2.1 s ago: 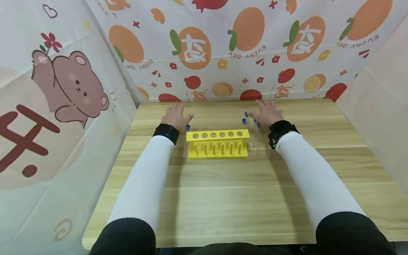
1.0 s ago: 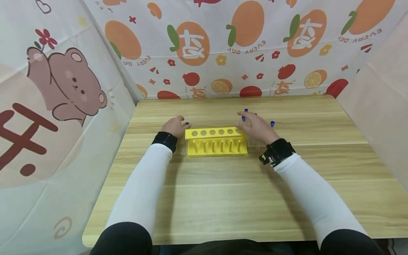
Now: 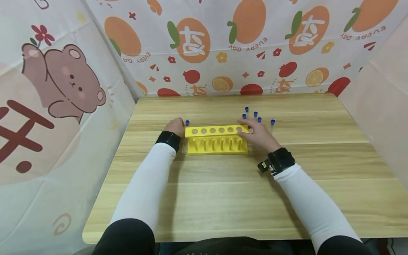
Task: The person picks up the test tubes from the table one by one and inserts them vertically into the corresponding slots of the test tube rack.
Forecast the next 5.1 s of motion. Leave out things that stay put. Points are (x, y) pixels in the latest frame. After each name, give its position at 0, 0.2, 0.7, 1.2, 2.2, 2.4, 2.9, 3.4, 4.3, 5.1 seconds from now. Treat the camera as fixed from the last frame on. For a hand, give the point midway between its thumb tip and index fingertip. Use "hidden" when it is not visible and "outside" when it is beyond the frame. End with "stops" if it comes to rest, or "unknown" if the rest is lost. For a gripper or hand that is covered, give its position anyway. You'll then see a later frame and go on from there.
clear test tube with blue cap: (185, 139) (185, 139) (185, 139) (185, 139) (181, 138) (180, 138) (176, 137) (177, 129) (181, 119) (187, 117)
left hand: (174, 128) (173, 128) (174, 128) (173, 131) (173, 131) (171, 131) (164, 129) (164, 120) (172, 116) (178, 117)

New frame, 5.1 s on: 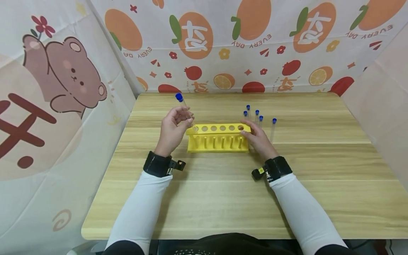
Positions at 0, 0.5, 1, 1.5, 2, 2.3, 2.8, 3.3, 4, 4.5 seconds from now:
clear test tube with blue cap: (188, 114) (191, 112) (189, 110) (190, 111) (189, 112) (190, 114) (194, 119) (193, 122) stops
left hand: (180, 113) (182, 111) (182, 110) (182, 111) (182, 113) (182, 114) (185, 117) (185, 118) (186, 119) (187, 121)

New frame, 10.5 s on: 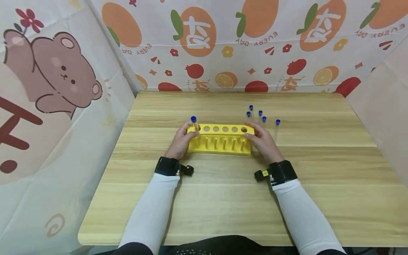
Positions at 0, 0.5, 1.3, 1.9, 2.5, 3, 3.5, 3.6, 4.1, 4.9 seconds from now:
right hand: (235, 128) (252, 114) (271, 122) (269, 124) (267, 127) (266, 129) (266, 131) stops

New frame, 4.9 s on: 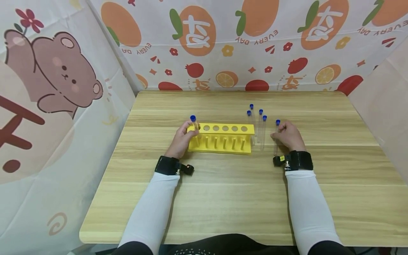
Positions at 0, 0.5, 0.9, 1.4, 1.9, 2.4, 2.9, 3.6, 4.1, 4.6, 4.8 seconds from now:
clear test tube with blue cap: (277, 139) (279, 138) (279, 137) (281, 128) (287, 124) (289, 124) (289, 124) (279, 122) (272, 120) (267, 117) (265, 118)
right hand: (266, 133) (269, 132) (271, 128) (277, 120) (278, 115) (277, 112) (276, 110) (265, 109) (258, 108) (256, 109) (253, 109)

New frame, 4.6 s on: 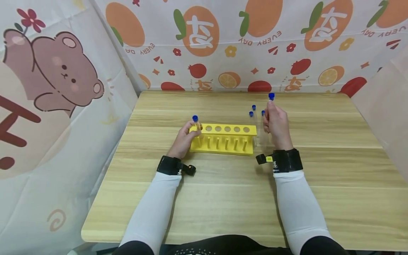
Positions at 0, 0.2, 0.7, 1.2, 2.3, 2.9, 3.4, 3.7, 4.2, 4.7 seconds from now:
clear test tube with blue cap: (270, 118) (268, 118) (256, 115) (238, 110) (225, 110) (221, 113) (220, 113) (221, 112) (219, 114) (215, 116)
right hand: (259, 109) (256, 110) (242, 106) (227, 100) (214, 102) (210, 103) (208, 105) (209, 105) (206, 108) (204, 111)

